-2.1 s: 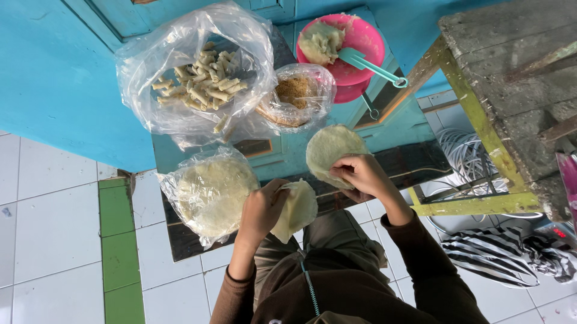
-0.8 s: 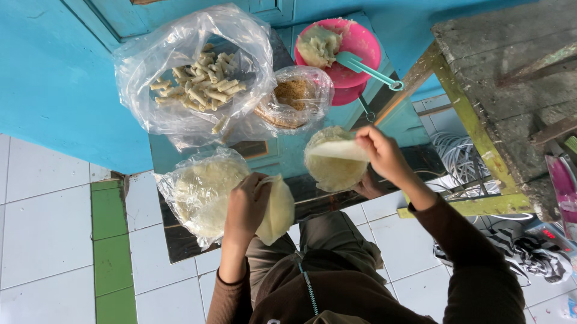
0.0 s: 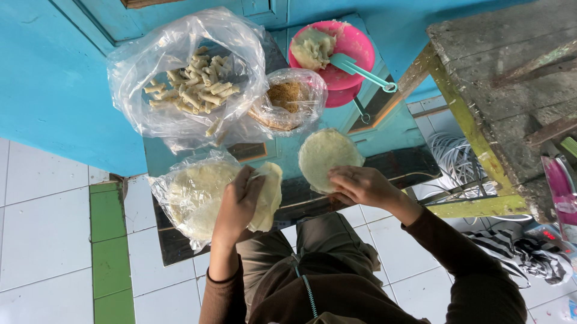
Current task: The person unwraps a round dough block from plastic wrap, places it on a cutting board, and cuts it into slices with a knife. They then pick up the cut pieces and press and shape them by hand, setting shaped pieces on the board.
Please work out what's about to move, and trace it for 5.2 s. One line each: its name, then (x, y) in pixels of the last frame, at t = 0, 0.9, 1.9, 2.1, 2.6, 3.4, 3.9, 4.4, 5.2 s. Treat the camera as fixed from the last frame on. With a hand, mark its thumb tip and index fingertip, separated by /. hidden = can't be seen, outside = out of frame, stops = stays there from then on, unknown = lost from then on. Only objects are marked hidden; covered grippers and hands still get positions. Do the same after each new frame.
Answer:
thin round dough wrapper: (265, 196) (329, 161) hidden hidden hidden hidden hidden hidden hidden
dark blue cutting board: (274, 54) (274, 54) (274, 54) (274, 54) (274, 54) (274, 54) (274, 54) (274, 54) (264, 49)
left hand: (262, 180)/(262, 179) (309, 160)/(304, 133) (339, 190)/(334, 186) (331, 191)/(332, 185) (333, 178)/(331, 175) (311, 146)/(306, 139) (314, 143)/(307, 136) (260, 112)/(245, 91) (248, 106)/(238, 83)
right hand: (330, 190)/(330, 177) (343, 155)/(340, 122) (358, 184)/(354, 177) (356, 187)/(353, 179) (352, 173)/(350, 166) (357, 182)/(348, 174) (350, 174)/(346, 163) (270, 33)/(269, 36) (254, 18)/(260, 27)

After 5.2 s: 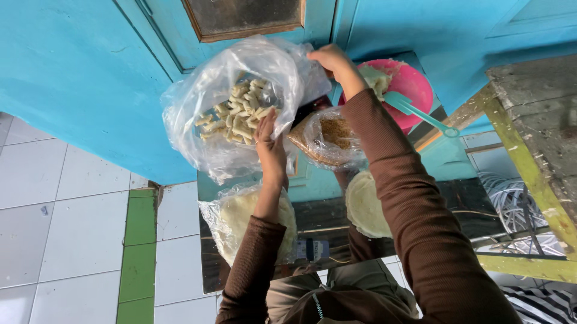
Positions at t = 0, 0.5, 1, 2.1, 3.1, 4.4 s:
stack of round dough wrappers: (371, 204) (371, 204) (371, 204) (360, 212) (336, 216) (349, 210)
dark blue cutting board: (305, 79) (391, 58) (521, 226) (362, 206) (350, 211) (350, 211)
kitchen knife: outside outside outside outside outside (392, 221)
clear plastic bag of rolled snacks: (234, 108) (223, 110) (217, 108) stops
left hand: (284, 131)/(276, 109) (288, 134)/(273, 115) (351, 185)/(330, 169) (350, 187)/(354, 173) (322, 195)/(320, 181) (325, 180)/(329, 171)
right hand: (298, 49)/(303, 58) (454, 6)/(458, 11) outside (396, 192)/(405, 179) outside (393, 246)/(391, 226)

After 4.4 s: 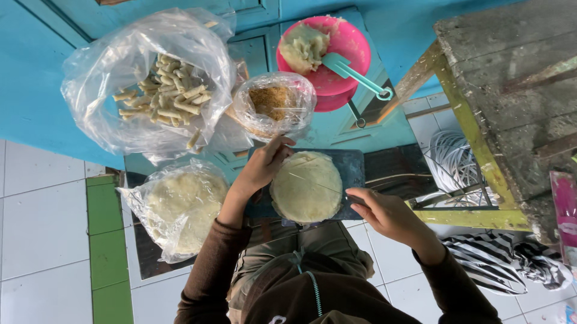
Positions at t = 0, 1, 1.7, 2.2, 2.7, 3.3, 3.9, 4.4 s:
kitchen knife: (338, 192) (327, 204) (323, 210) (325, 214) (335, 201) (322, 218) (322, 213) (324, 212)
left hand: (287, 152)/(291, 143) (297, 144)/(299, 141) (296, 151)/(293, 135) (301, 161)/(300, 133) (301, 153)/(299, 131) (304, 156)/(302, 135) (305, 170)/(305, 136) (305, 170)/(308, 135)
right hand: (353, 209)/(351, 191) (349, 225)/(343, 203) (345, 222)/(342, 201) (347, 230)/(343, 208) (347, 210)/(353, 192) (344, 231)/(340, 203) (349, 232)/(340, 203) (355, 232)/(344, 203)

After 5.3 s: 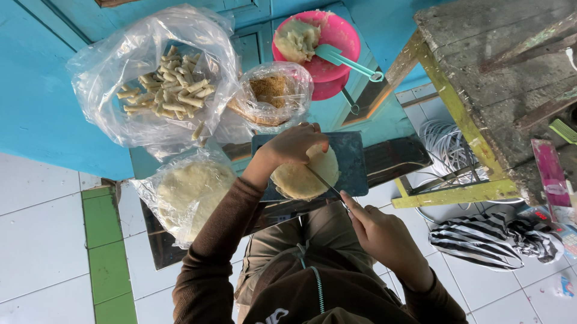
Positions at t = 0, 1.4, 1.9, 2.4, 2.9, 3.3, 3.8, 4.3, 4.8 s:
kitchen knife: (334, 190) (335, 189) (337, 189) (338, 193) (340, 192) (342, 196) (339, 201) stops
left hand: (305, 160)/(322, 150) (307, 164)/(319, 156) (309, 165)/(320, 155) (311, 167)/(321, 155) (313, 168)/(322, 156) (319, 189)/(333, 169) (316, 200)/(333, 188) (315, 197)/(331, 184) (315, 195)/(332, 184)
right hand: (352, 218)/(343, 191) (355, 223)/(341, 188) (359, 222)/(344, 189) (356, 228)/(345, 198) (361, 222)/(349, 189) (363, 230)/(351, 196) (357, 234)/(348, 204) (353, 227)/(345, 199) (351, 229)/(346, 200)

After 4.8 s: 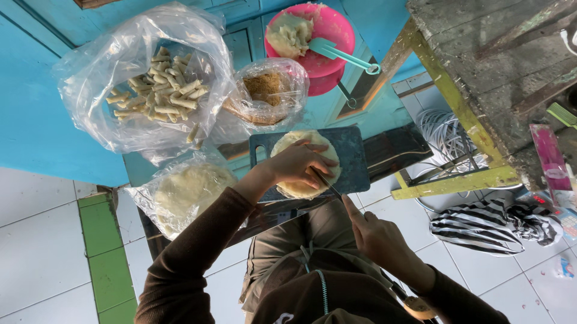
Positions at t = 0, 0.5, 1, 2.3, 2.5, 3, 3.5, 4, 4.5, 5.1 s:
kitchen knife: (338, 193) (341, 200) (336, 196) (356, 215) (369, 203) (354, 192) (346, 190) (344, 192) (339, 194) (338, 194)
left hand: (315, 192)/(331, 179) (313, 194)/(329, 182) (308, 184)/(323, 172) (310, 189)/(326, 178) (315, 188)/(326, 169) (300, 192)/(304, 179) (296, 196)/(306, 181) stops
right hand: (353, 223)/(347, 195) (357, 232)/(350, 203) (352, 227)/(346, 198) (377, 242)/(364, 209) (392, 228)/(381, 201) (373, 212)/(363, 188) (363, 215)/(354, 187) (359, 215)/(351, 187) (354, 222)/(346, 191) (353, 221)/(346, 190)

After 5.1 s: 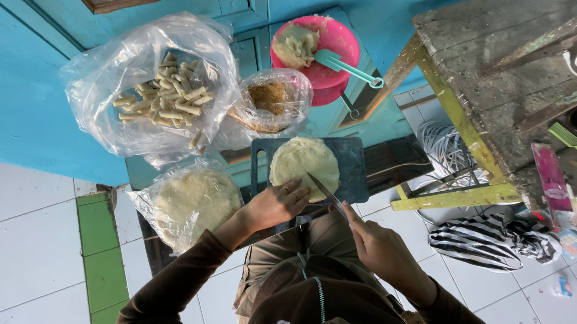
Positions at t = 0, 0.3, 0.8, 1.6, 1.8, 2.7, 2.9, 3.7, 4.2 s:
kitchen knife: (338, 203) (336, 199) (342, 210) (342, 214) (342, 215) (349, 222) (360, 232) (346, 204) (353, 216)
left hand: (295, 203)/(306, 192) (306, 190)/(314, 174) (308, 190)/(324, 174) (308, 193)/(324, 174) (307, 195)/(323, 174) (305, 195)/(322, 175) (306, 194)/(322, 174) (311, 196)/(327, 173) (310, 195)/(327, 172)
right hand: (352, 231)/(345, 200) (348, 230)/(342, 197) (358, 247)/(350, 211) (357, 247)/(350, 214) (361, 256)/(354, 222) (368, 262)/(360, 227) (380, 259)/(369, 225) (357, 226)/(349, 197) (377, 249)/(365, 216)

